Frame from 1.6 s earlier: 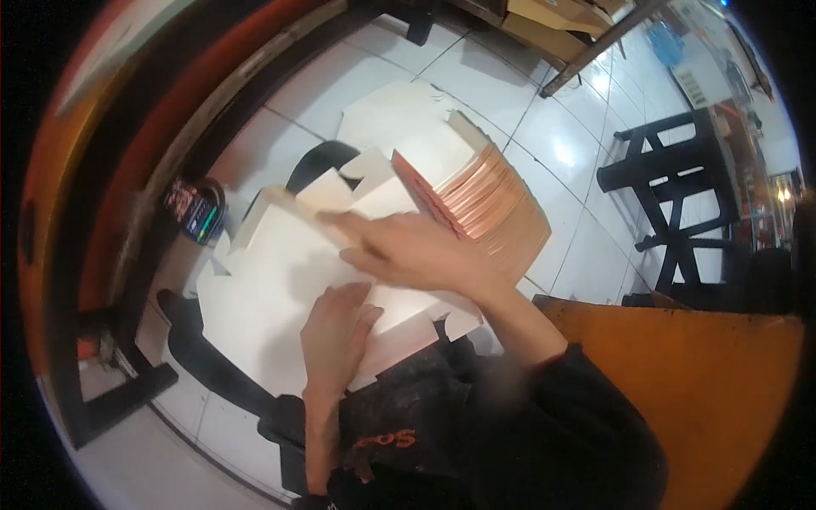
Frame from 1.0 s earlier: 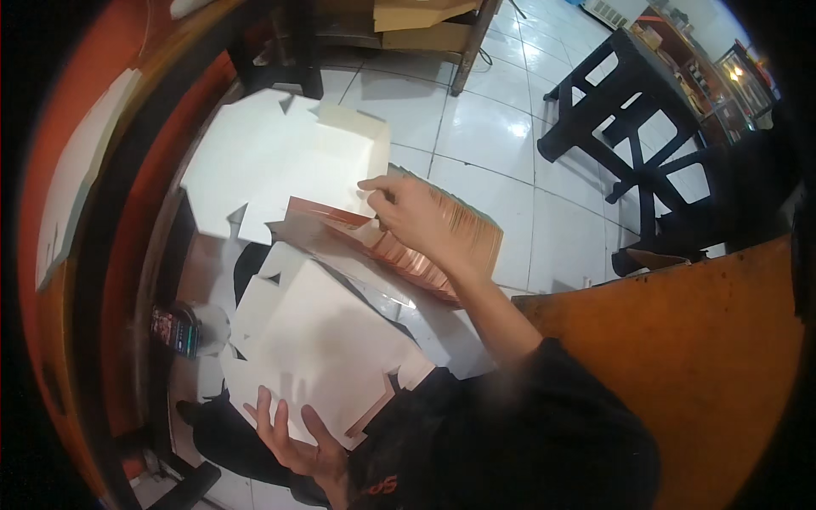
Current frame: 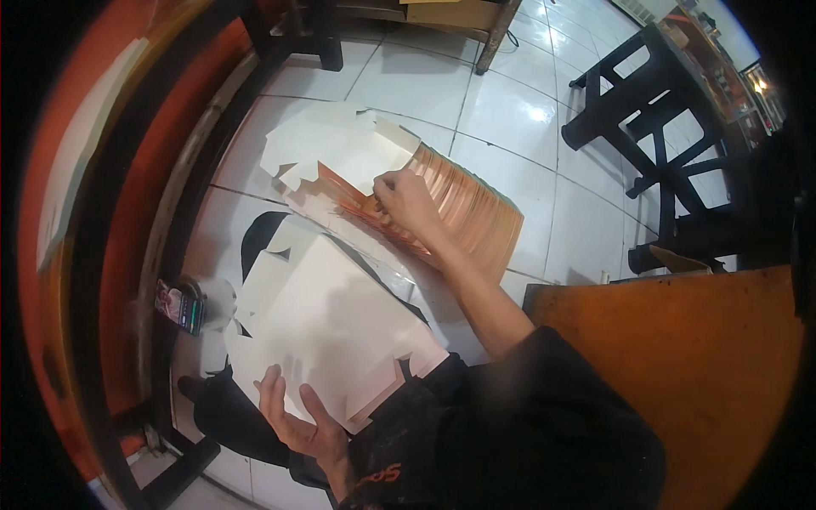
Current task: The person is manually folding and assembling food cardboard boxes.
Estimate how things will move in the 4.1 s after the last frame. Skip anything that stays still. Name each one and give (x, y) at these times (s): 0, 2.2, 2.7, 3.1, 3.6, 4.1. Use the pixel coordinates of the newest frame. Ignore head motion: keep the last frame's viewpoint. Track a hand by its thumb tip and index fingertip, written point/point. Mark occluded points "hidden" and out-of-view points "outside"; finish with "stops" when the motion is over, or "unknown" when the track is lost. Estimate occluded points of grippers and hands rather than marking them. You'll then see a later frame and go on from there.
white cardboard box blank with orange and green sides: (329, 325) (329, 325) (329, 325) (329, 325) (343, 329) (346, 325)

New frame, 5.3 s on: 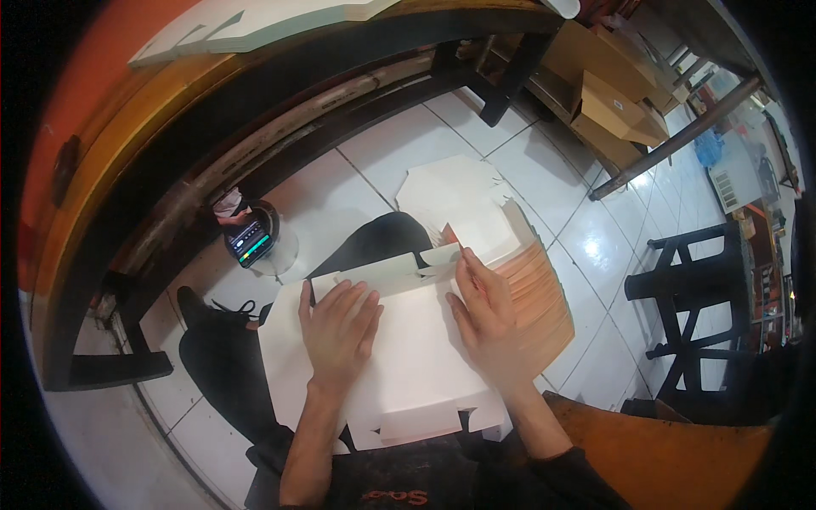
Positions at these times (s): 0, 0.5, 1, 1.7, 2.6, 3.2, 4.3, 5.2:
white cardboard box blank with orange and green sides: (393, 351) (394, 351) (393, 351) (391, 358) (388, 358) (387, 359) (365, 357) (347, 331)
left hand: (377, 309)/(377, 290) (372, 307)/(377, 295) (374, 307)/(377, 295) (375, 326)/(378, 317) (384, 319)/(386, 315) (386, 316)/(384, 313) (420, 422)/(424, 405) (404, 350)/(407, 353)
right hand: (453, 297)/(459, 258) (458, 292)/(462, 254) (453, 298)/(460, 265) (455, 303)/(464, 280) (431, 314)/(416, 302) (415, 310)/(409, 298) (501, 419)/(481, 377) (434, 362)/(437, 350)

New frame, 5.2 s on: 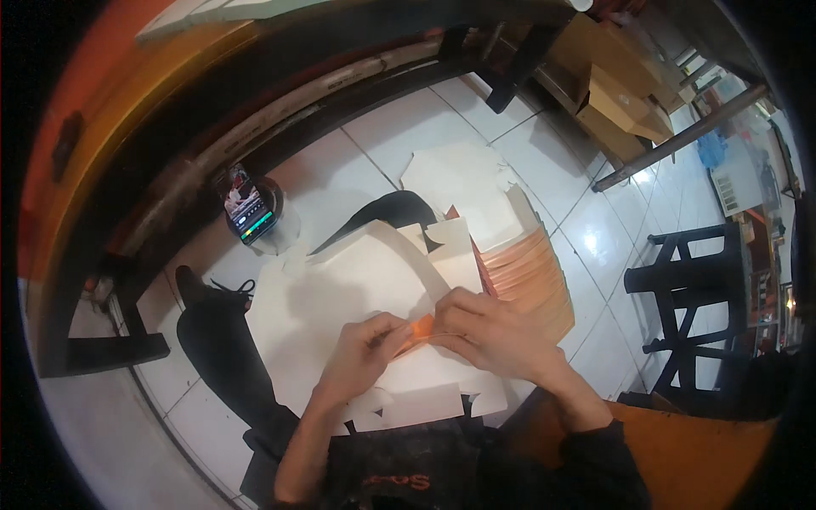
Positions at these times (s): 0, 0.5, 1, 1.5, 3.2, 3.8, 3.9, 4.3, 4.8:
white cardboard box blank with orange and green sides: (347, 312) (343, 315) (338, 328) (382, 319) (496, 191) (489, 189) (490, 189) (481, 188) (481, 188)
left hand: (408, 329)/(410, 333) (413, 340)/(416, 334) (409, 368)/(417, 354) (390, 434)/(384, 419) (361, 390)/(355, 378) (364, 388)/(360, 375) (362, 386)/(358, 370) (360, 384)/(357, 369) (360, 383)/(354, 365)
right hand: (439, 340)/(442, 328) (430, 355)/(425, 338) (390, 336)/(376, 288) (485, 374)/(480, 366) (514, 237)/(502, 227) (504, 243)/(494, 238) (500, 243)/(492, 235) (532, 207)/(535, 202) (528, 196)/(529, 198)

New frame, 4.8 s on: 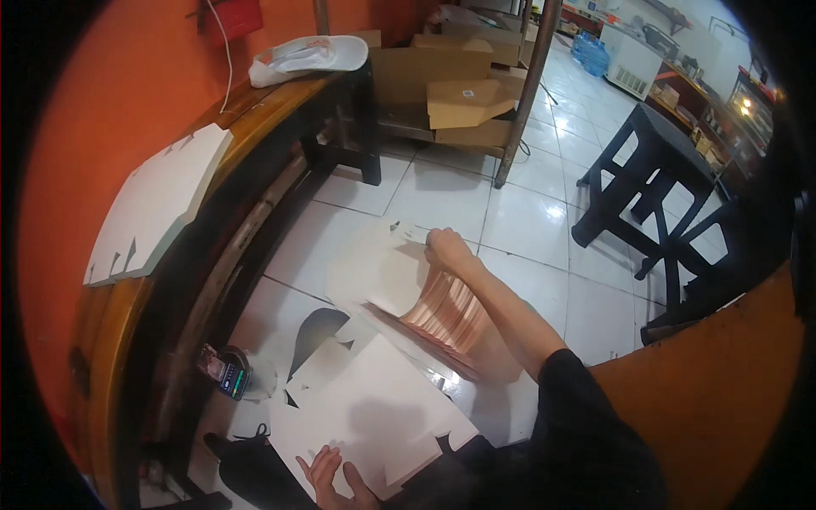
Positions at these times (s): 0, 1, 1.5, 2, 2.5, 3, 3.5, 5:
left hand: (349, 464)/(338, 453) (351, 462)/(337, 451) (349, 462)/(337, 451) (350, 463)/(337, 451) (348, 464)/(336, 453) (347, 466)/(332, 454) (349, 453)/(337, 440) (341, 396)/(338, 391)
right hand: (429, 243)/(432, 243) (426, 247)/(428, 243) (418, 253)/(421, 249) (415, 246)/(417, 241) (425, 255)/(427, 250) (387, 272)/(393, 238) (413, 291)/(415, 263) (374, 367)/(367, 361)

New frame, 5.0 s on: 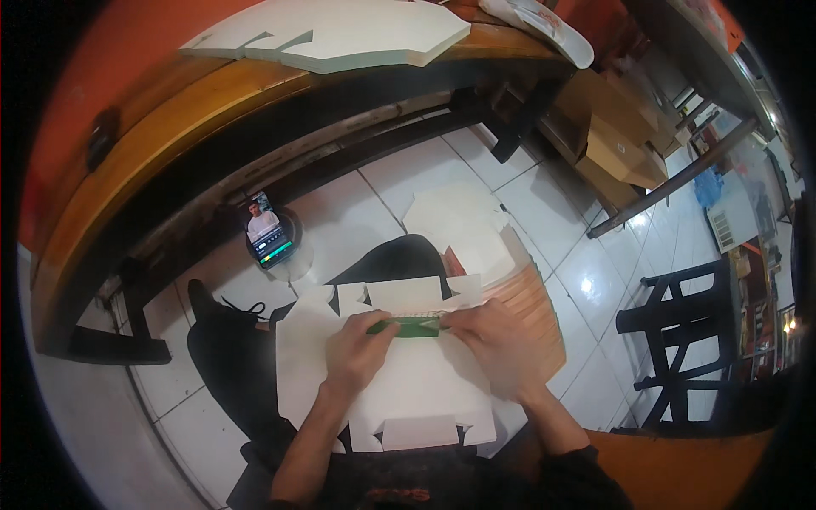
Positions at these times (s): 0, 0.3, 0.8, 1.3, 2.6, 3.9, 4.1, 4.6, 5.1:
white cardboard box blank with orange and green sides: (389, 372) (385, 374) (379, 365) (380, 367) (363, 338) (346, 347) (342, 354) (413, 382) (432, 372)
left hand: (388, 330)/(394, 324) (395, 325)/(398, 321) (403, 381)/(396, 359) (419, 439)/(420, 418) (418, 356)/(415, 364) (421, 378)/(429, 370) (418, 378)/(425, 370) (448, 466)/(471, 454) (396, 487)/(406, 498)
right hand: (458, 324)/(453, 315) (442, 337)/(426, 320) (466, 324)/(467, 296) (473, 361)/(488, 357) (450, 363)/(453, 356) (427, 353)/(420, 344) (418, 355)/(414, 341) (533, 410)/(507, 395) (541, 361)/(540, 350)

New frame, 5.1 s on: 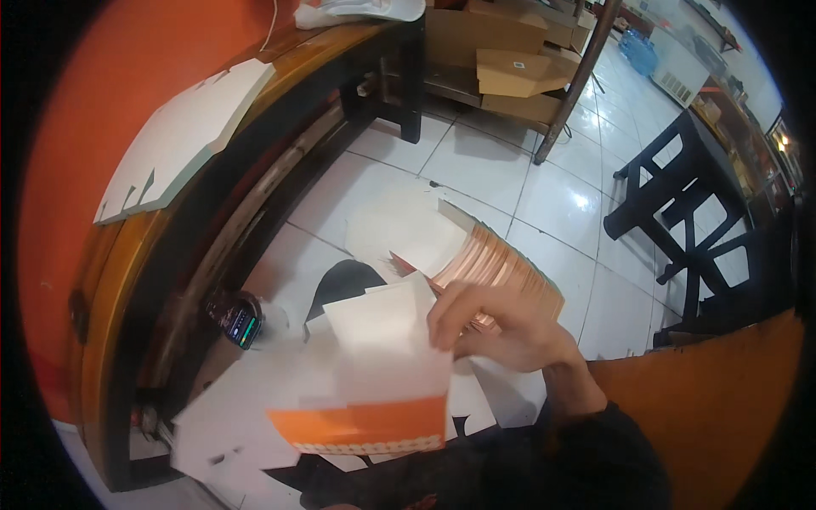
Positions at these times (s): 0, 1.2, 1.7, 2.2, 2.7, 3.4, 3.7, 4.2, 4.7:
white cardboard box blank with orange and green sides: (331, 395) (408, 228) (410, 222) (390, 232) stops
white cardboard box blank with orange and green sides: (465, 402) (465, 402) (465, 402) (465, 402) (355, 385) (342, 385) (332, 390) (325, 397) (313, 396)
left hand: (369, 497)/(366, 506) (362, 434)/(346, 423) (353, 424)/(342, 408) (372, 334)/(346, 295) (376, 348)/(370, 331) (365, 355)/(361, 347) (363, 356)/(360, 348) (372, 347)/(371, 342) (404, 418)/(376, 401)
right hand: (454, 345)/(447, 335) (448, 252)/(441, 247) (430, 243)/(429, 218) (420, 297)/(409, 253) (432, 314)/(419, 299) (404, 353)/(391, 340) (401, 358)/(382, 343) (394, 352)/(374, 335) (410, 339)/(388, 321)

